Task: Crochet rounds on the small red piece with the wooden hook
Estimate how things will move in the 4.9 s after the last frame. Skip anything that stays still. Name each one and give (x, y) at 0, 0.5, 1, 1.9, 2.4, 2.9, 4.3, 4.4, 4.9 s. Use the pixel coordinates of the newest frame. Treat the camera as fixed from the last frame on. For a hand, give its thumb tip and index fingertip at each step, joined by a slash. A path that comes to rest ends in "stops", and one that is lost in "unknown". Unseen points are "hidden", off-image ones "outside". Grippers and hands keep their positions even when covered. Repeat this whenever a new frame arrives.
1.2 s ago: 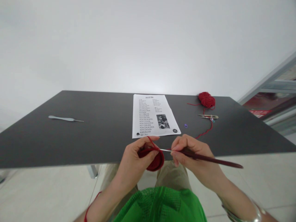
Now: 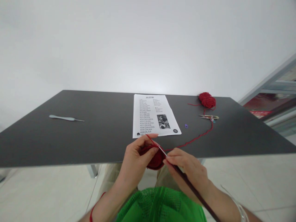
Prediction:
small red crochet piece: (156, 159) (158, 160) (158, 165) (159, 162) (159, 164) (159, 165) (159, 163) (159, 164) (160, 168)
wooden-handled crochet hook: (186, 179) (199, 160) (181, 145) (183, 136) (205, 166) (202, 164) (191, 158) (191, 158) (186, 158)
left hand: (156, 147)/(158, 147) (157, 150)/(163, 149) (162, 155)/(164, 143) (163, 152)/(163, 139) (163, 150)/(162, 148) (163, 151)/(162, 149) (163, 152)/(163, 151) (163, 151)/(163, 150) (166, 152)/(162, 148)
right hand: (166, 162)/(164, 167) (171, 152)/(176, 156) (164, 141)/(162, 147) (174, 126)/(167, 138) (183, 153)/(182, 161) (180, 151)/(180, 160) (174, 152)/(176, 154) (176, 151)/(175, 155) (166, 156)/(169, 155)

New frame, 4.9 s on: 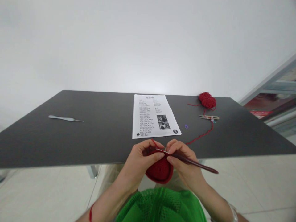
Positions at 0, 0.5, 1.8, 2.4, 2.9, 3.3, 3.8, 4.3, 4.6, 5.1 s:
small red crochet piece: (160, 170) (160, 167) (160, 166) (159, 163) (158, 163) (157, 163) (158, 163) (156, 171) (156, 168) (156, 164)
wooden-handled crochet hook: (186, 160) (184, 152) (182, 150) (185, 157) (185, 150) (192, 157) (181, 182) (181, 177) (173, 177) (188, 169)
left hand: (166, 153)/(162, 150) (164, 152)/(160, 137) (163, 153)/(151, 130) (163, 152)/(149, 129) (162, 151)/(149, 129) (160, 150)/(145, 126) (158, 151)/(144, 128) (162, 159)/(149, 135) (161, 153)/(144, 132) (157, 153)/(141, 130)
right hand: (167, 158)/(170, 156) (172, 151)/(174, 153) (170, 148)/(176, 151) (170, 153)/(170, 153) (173, 148)/(176, 151) (171, 151)/(177, 157) (166, 164)/(163, 173) (165, 166)/(159, 174) (162, 163)/(157, 169) (169, 161)/(171, 165)

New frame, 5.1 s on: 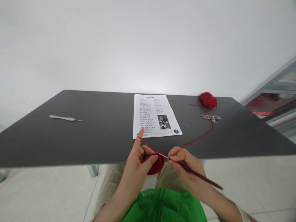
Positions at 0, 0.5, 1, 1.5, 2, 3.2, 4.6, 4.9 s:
small red crochet piece: (156, 165) (156, 166) (158, 169) (154, 172) (151, 177) (157, 165) (158, 163) (158, 168)
wooden-handled crochet hook: (189, 170) (192, 161) (179, 177) (186, 164) (192, 163) (180, 153) (193, 182) (181, 183)
left hand: (158, 154)/(141, 130) (156, 156)/(146, 131) (164, 158)/(149, 135) (160, 158)/(155, 139) (159, 167)/(160, 145) (160, 158)/(160, 139) (161, 155)/(156, 140) (164, 160)/(158, 142)
right hand: (170, 162)/(172, 166) (171, 159)/(177, 162) (164, 164)/(163, 171) (169, 162)/(171, 162) (174, 165)/(179, 166) (173, 152)/(176, 154) (173, 165)/(173, 174) (167, 166)/(165, 173)

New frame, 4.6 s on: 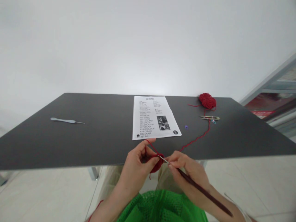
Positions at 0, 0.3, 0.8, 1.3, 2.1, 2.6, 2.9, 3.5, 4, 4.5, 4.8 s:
small red crochet piece: (156, 164) (157, 169) (157, 167) (155, 165) (156, 172) (153, 175) (150, 181) (152, 175) (156, 167) stops
wooden-handled crochet hook: (191, 182) (179, 183) (184, 171) (192, 173) (173, 188) (192, 174) (193, 171) (185, 157) (183, 155) (193, 172) (191, 181)
left hand: (159, 156)/(155, 141) (163, 160)/(157, 143) (160, 158)/(152, 141) (157, 160)/(157, 143) (165, 160)/(159, 142) (160, 165)/(160, 146) (159, 171)/(162, 152) (160, 170)/(166, 154) (162, 162)/(160, 143) (159, 160)/(158, 143) (159, 159)/(158, 143)
right hand: (171, 166)/(171, 174) (165, 167)/(163, 174) (166, 162)/(167, 167) (172, 165)/(174, 172) (165, 171)/(159, 174) (174, 168)/(176, 174) (175, 170)/(180, 176) (177, 159)/(181, 160) (174, 152)/(177, 157) (172, 164)/(176, 171) (171, 165)/(173, 174)

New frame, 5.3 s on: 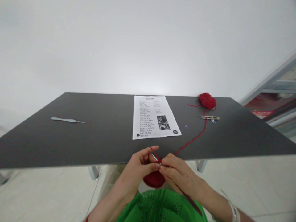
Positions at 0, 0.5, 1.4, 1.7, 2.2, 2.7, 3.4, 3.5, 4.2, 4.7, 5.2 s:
small red crochet piece: (154, 178) (156, 168) (159, 170) (159, 171) (153, 175) (151, 180) (147, 185) (148, 182) (157, 170) stops
wooden-handled crochet hook: (177, 186) (185, 167) (190, 161) (178, 185) (188, 169) (192, 168) (189, 163) (186, 160) (180, 161) (181, 159) (192, 166)
left hand: (164, 165)/(160, 148) (158, 158)/(154, 143) (160, 164)/(165, 154) (166, 162)/(161, 143) (159, 163)/(159, 146) (160, 172)/(163, 152) (157, 181)/(168, 166) (158, 177)/(167, 163) (163, 164)/(162, 151) (161, 165)/(160, 149) (158, 162)/(157, 146)
right hand: (163, 172)/(158, 177) (169, 161)/(172, 166) (175, 164)/(180, 166) (164, 172)/(163, 176) (172, 166)/(174, 168) (174, 169)/(180, 173) (176, 171)/(180, 168) (175, 164)/(179, 164) (173, 157)/(176, 162) (173, 155)/(177, 160) (171, 163)/(176, 167)

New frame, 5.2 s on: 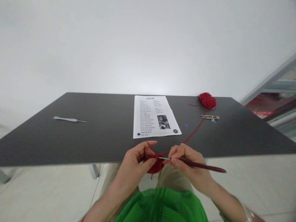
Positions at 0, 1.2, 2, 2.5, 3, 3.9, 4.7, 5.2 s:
small red crochet piece: (156, 166) (157, 171) (155, 166) (158, 169) (158, 171) (151, 178) (150, 183) (152, 178)
wooden-handled crochet hook: (190, 163) (173, 186) (190, 170) (191, 164) (171, 188) (193, 168) stops
left hand: (157, 159)/(157, 144) (163, 158)/(157, 143) (155, 162)/(161, 153) (156, 163)/(162, 163) (164, 160)/(160, 146) (160, 168)/(162, 152) (157, 172)/(165, 158) (160, 170)/(164, 152)
right hand: (170, 160)/(175, 164) (164, 170)/(158, 171) (171, 163)/(175, 171) (172, 162)/(178, 168) (164, 170)/(159, 174) (175, 168)/(179, 172) (174, 170)/(180, 176) (176, 168)/(180, 172)

